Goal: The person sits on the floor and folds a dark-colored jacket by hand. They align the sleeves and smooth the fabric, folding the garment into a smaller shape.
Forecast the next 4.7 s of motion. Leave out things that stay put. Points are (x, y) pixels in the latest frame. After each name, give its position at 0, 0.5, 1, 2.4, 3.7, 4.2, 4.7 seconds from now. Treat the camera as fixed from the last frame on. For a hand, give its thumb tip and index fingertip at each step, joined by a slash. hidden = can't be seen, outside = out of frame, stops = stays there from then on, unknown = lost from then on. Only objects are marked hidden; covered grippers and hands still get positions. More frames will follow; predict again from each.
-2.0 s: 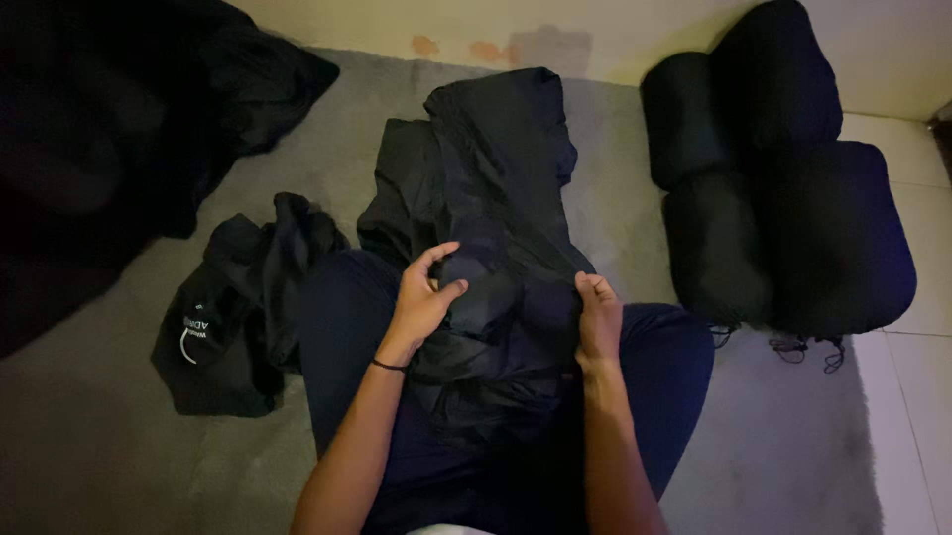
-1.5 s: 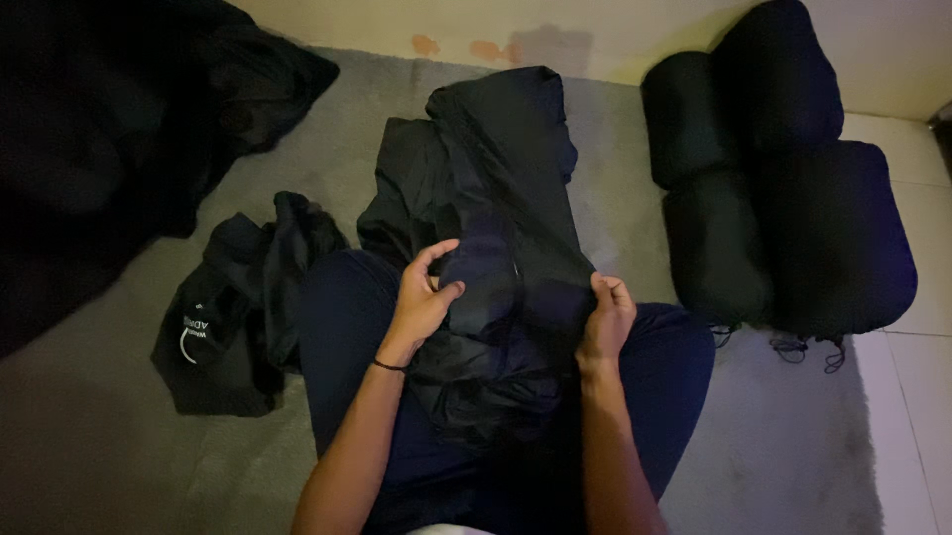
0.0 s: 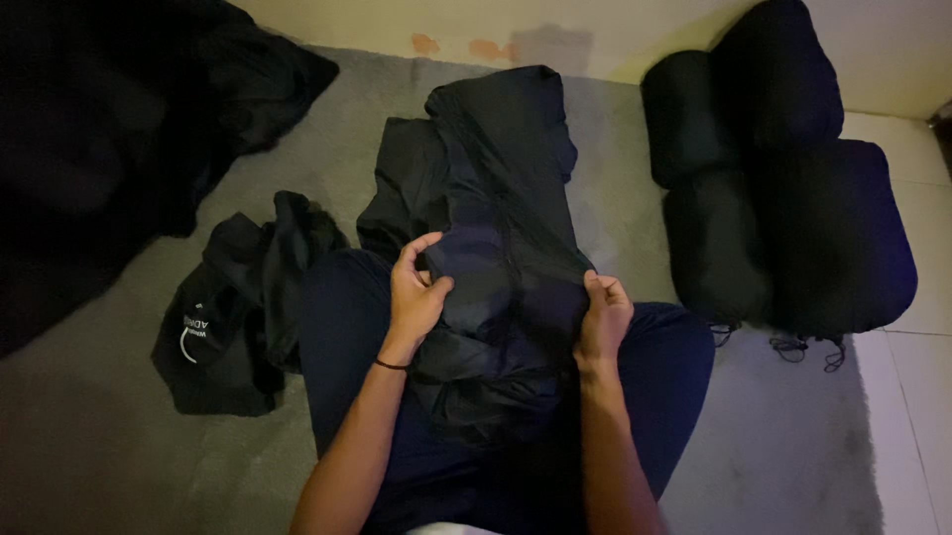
left hand: (447, 287)/(439, 243) (436, 277)/(426, 236) (438, 264)/(421, 229) (438, 275)/(424, 232) stops

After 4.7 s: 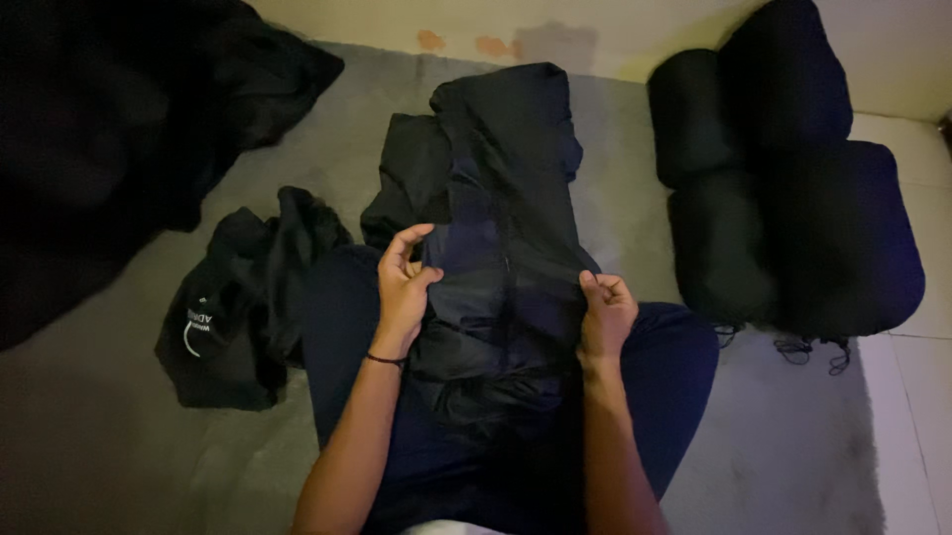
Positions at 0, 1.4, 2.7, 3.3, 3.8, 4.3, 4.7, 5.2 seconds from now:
left hand: (438, 276)/(427, 231) (432, 248)/(421, 234) (418, 244)/(412, 245) (440, 283)/(438, 270) (449, 326)/(462, 300) (462, 345)/(501, 321) (487, 317)/(481, 331) (475, 274)/(459, 264)
right hand: (589, 276)/(593, 284) (599, 272)/(597, 284) (604, 273)/(596, 306) (595, 290)/(604, 312) (587, 316)/(604, 330) (534, 325)/(549, 318) (531, 287)/(553, 277) (575, 277)/(570, 286)

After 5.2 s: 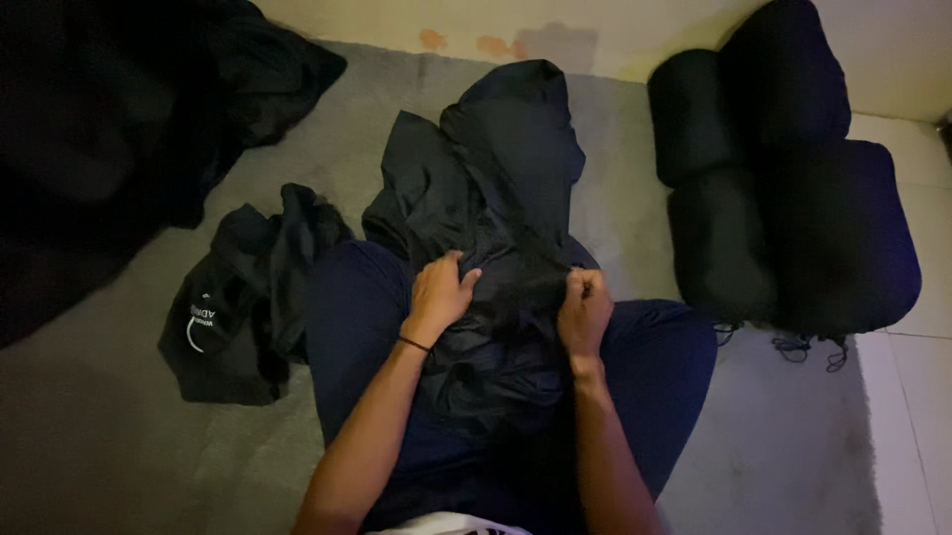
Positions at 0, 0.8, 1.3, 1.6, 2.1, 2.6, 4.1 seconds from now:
left hand: (477, 271)/(461, 260) (467, 256)/(469, 235) (445, 248)/(445, 258) (421, 245)/(428, 249) (446, 285)/(453, 265) (459, 260)/(444, 278) (496, 284)/(482, 271)
right hand: (576, 274)/(572, 283) (585, 277)/(585, 294) (582, 273)/(586, 293) (561, 277)/(557, 294) (529, 312)/(523, 296) (575, 280)/(576, 300) (578, 274)/(573, 276)

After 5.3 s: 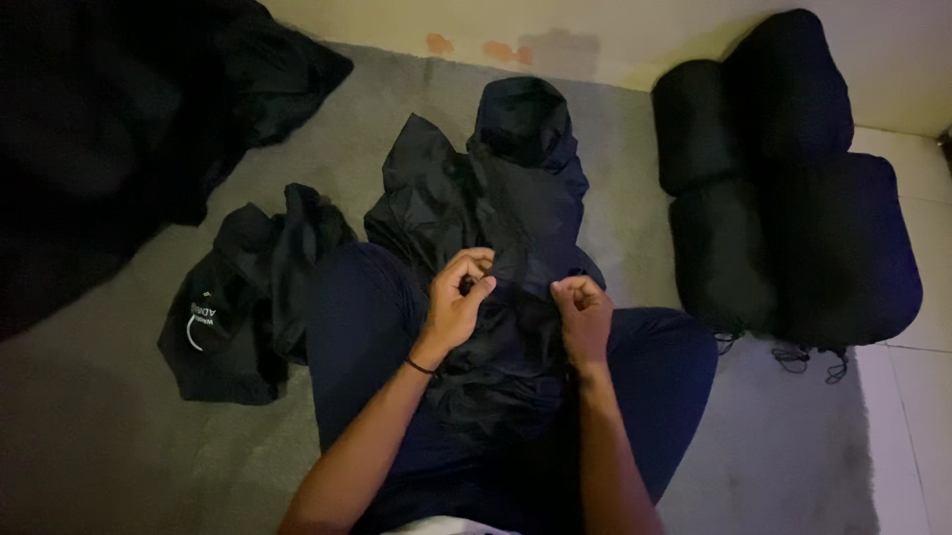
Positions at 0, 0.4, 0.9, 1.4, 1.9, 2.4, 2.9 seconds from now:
left hand: (495, 276)/(481, 286) (493, 271)/(479, 281) (495, 277)/(486, 286) (507, 299)/(494, 277) (515, 307)/(498, 264) (494, 289)/(487, 288) (461, 261)/(442, 283)
right hand: (554, 283)/(555, 289) (541, 296)/(539, 301) (521, 306)/(529, 296) (530, 307)/(527, 296) (591, 285)/(583, 287) (574, 287)/(580, 301) (551, 288)/(562, 303)

